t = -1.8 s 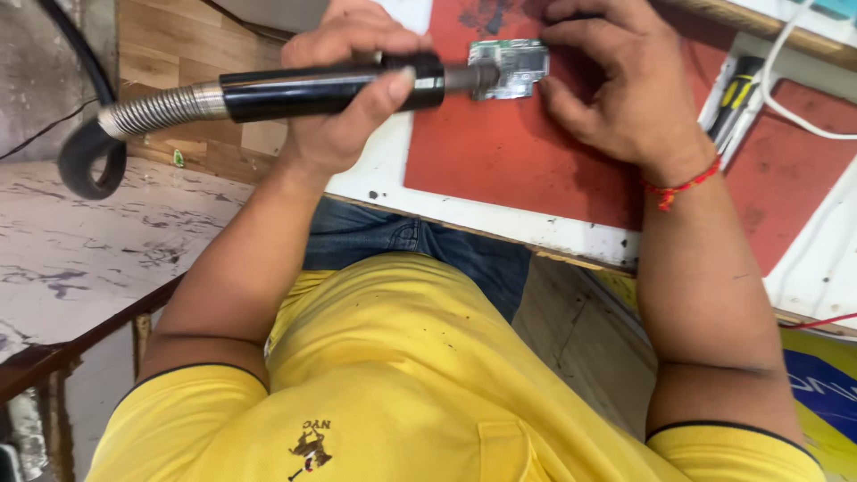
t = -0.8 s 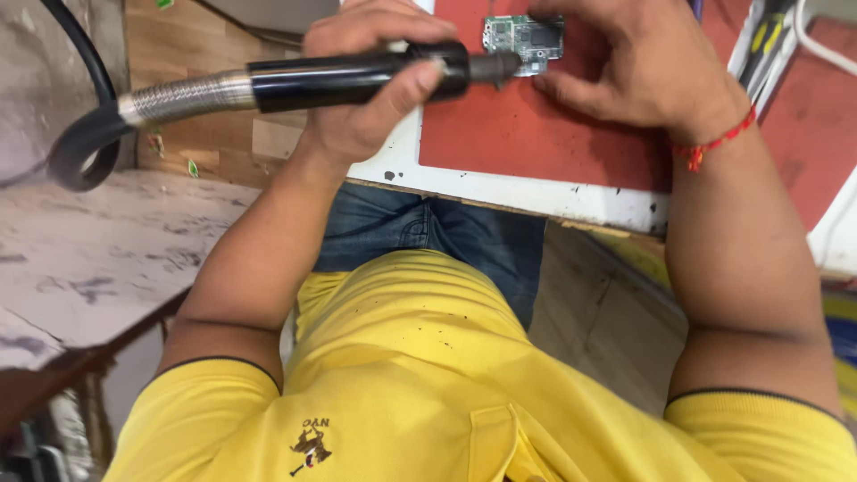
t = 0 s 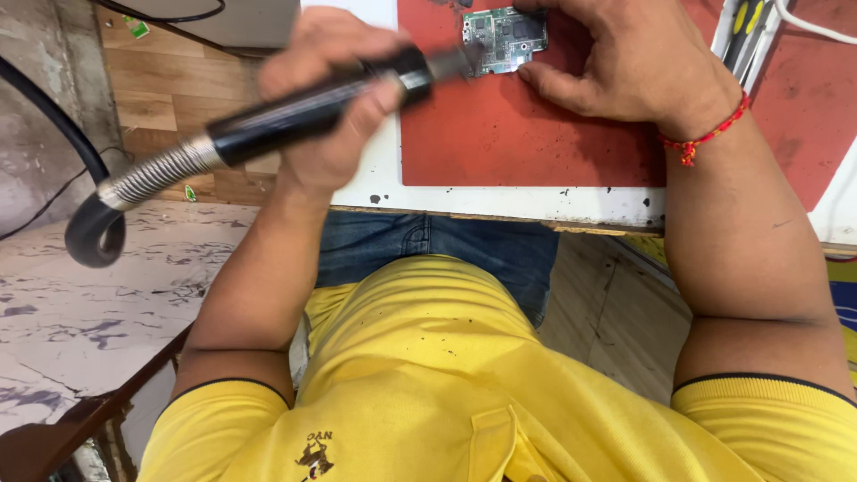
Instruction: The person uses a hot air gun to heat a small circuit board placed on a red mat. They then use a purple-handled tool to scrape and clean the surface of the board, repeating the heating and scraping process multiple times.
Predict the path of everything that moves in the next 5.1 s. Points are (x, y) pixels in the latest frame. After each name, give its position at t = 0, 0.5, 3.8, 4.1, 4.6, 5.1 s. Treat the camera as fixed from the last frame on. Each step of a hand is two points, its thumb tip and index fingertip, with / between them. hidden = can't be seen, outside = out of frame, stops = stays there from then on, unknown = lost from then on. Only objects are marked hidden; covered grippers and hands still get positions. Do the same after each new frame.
black hot air gun: (319, 110) (327, 120) (328, 119) (304, 101) (304, 95) (294, 85)
left hand: (391, 79)/(383, 36) (408, 107)/(402, 55) (395, 83)/(387, 45) (382, 80)/(376, 40) (379, 63)/(381, 38) (374, 56)/(373, 20)
right hand: (540, 70)/(534, 9) (553, 42)/outside unknown

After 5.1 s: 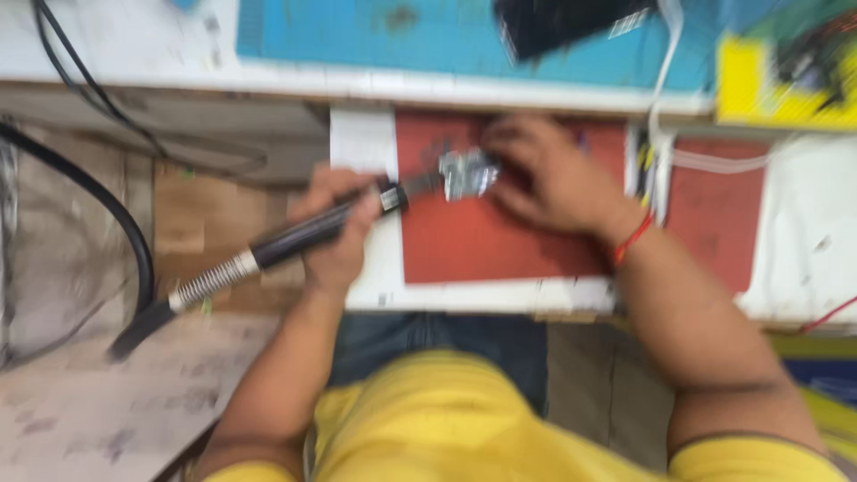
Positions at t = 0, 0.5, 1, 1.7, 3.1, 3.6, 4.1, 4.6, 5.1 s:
black hot air gun: (325, 225) (325, 222) (329, 228) (334, 224) (342, 230) (349, 239) (341, 239) (346, 242) (338, 233)
left hand: (383, 203)/(382, 180) (383, 207)/(376, 177) (389, 213)/(383, 183) (398, 212)/(390, 181) (406, 220)/(396, 189) (409, 228)/(400, 196) (392, 218)/(390, 193) (402, 224)/(396, 196) (396, 215)/(387, 188)
right hand: (497, 192)/(485, 145) (491, 188)/(480, 151) (497, 186)/(487, 155) (497, 191)/(490, 161) (488, 209)/(478, 164) (487, 208)/(480, 167) (495, 205)/(483, 162) stops

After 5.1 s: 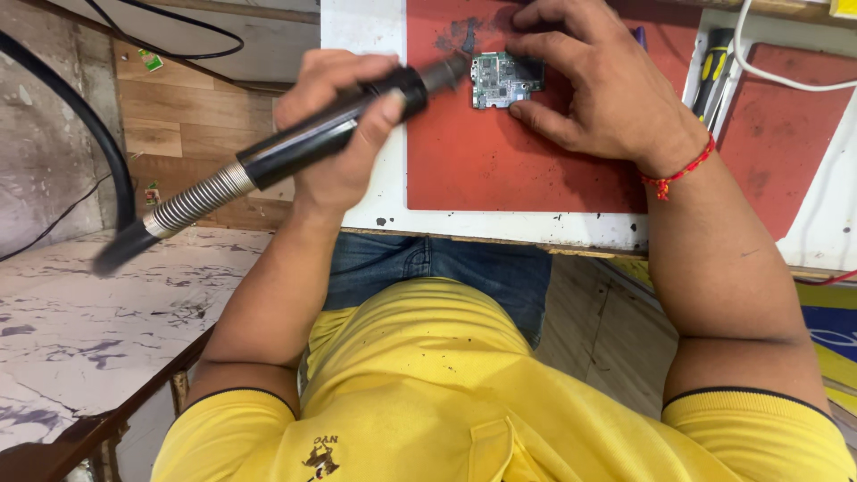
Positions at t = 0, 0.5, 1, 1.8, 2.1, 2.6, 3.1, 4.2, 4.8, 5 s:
black hot air gun: (332, 130) (331, 131) (334, 134) (347, 140) (345, 145) (329, 133) (335, 137) (334, 142) (330, 128) (332, 135)
small green circuit board: (506, 78) (499, 83) (493, 69) (474, 85) (473, 85) (477, 86) (483, 77) (496, 67) (490, 82) (489, 81)
left hand: (406, 111)/(396, 75) (405, 113)/(395, 76) (413, 120)/(398, 80) (423, 131)/(411, 88) (413, 123)/(402, 83) (405, 115)/(391, 76) (414, 128)/(401, 89) (402, 119)/(394, 82) (407, 119)/(396, 79) (410, 121)/(399, 85)
right hand: (523, 108)/(519, 48) (520, 113)/(518, 56) (525, 98)/(525, 43) (521, 105)/(516, 59) (521, 102)/(514, 61) (526, 97)/(520, 60) (530, 92)/(522, 54) (522, 108)/(519, 43) stops

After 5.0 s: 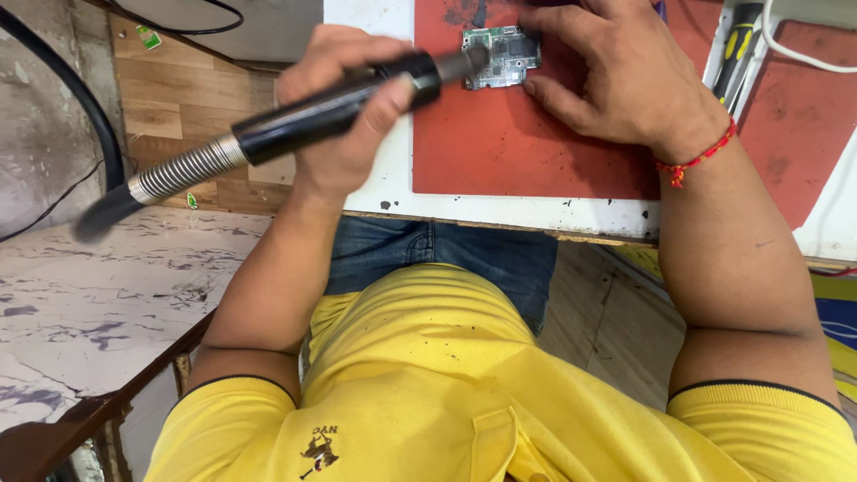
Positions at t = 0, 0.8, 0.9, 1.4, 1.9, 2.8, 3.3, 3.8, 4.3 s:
black hot air gun: (335, 110) (341, 103) (362, 128) (364, 126) (327, 100) (434, 92) hidden hidden hidden
purple-handled brush: (660, 11) (660, 11) (660, 11) (660, 11) (660, 11) (660, 11) (660, 11) (660, 11) (654, 112)
left hand: (418, 96)/(407, 57) (424, 103)/(410, 56) (434, 110)/(420, 60) (434, 107)/(422, 65) (401, 75)/(388, 40) (332, 127)/(350, 82) unknown
right hand: (541, 83)/(533, 24) (547, 68)/(530, 28) (545, 72)/(535, 32) (545, 77)/(530, 39) (557, 65)/(549, 27) (515, 98)/(520, 11) (547, 47)/outside outside (647, 132)/(660, 120)

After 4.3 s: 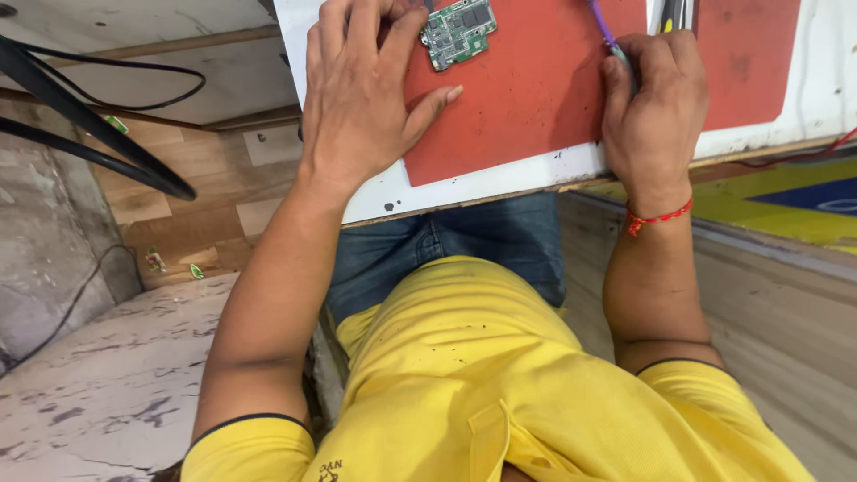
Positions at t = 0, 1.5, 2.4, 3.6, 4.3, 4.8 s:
small green circuit board: (458, 31) (491, 10) (479, 7) (492, 7) (475, 45) (477, 45)
purple-handled brush: (611, 43) (493, 37) outside outside (507, 18) (502, 32)
left hand: (449, 95)/(421, 18) (480, 71)/(451, 7) (467, 54)/(429, 12) (486, 56)/outside (467, 86)/(434, 46) (473, 88)/(441, 43)
right hand: (609, 66)/(618, 52) (541, 76)/(515, 13) (532, 57)/(499, 5) (566, 69)/(521, 7) (551, 87)/(512, 42) (543, 89)/(505, 43)

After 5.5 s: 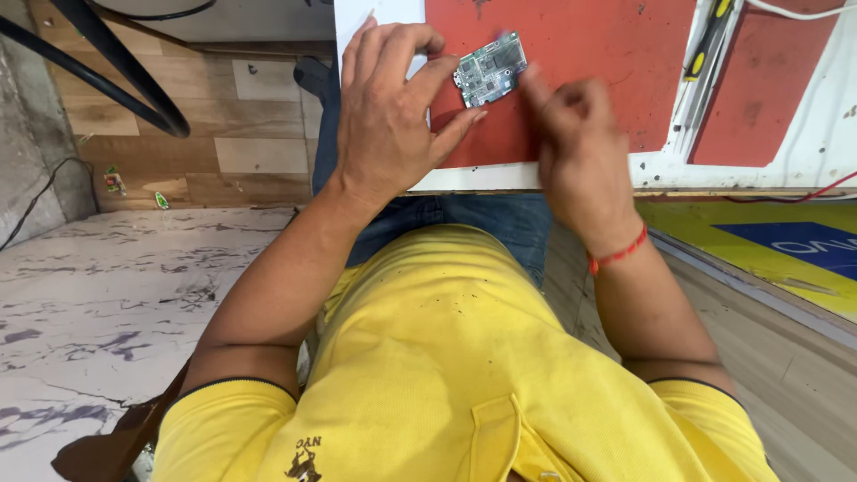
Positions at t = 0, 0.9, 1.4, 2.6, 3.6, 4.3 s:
purple-handled brush: (520, 64) (504, 74) (522, 45) (478, 64) (495, 80) (491, 86)
left hand: (474, 118)/(452, 67) (463, 116)/(448, 62) (469, 110)/(447, 57) (463, 109)/(444, 38) (460, 108)/(451, 44) (466, 102)/(438, 34)
right hand: (544, 129)/(518, 76) (538, 129)/(513, 77) (538, 125)/(513, 72) (523, 136)/(487, 85) (534, 123)/(504, 72) (524, 137)/(495, 82)

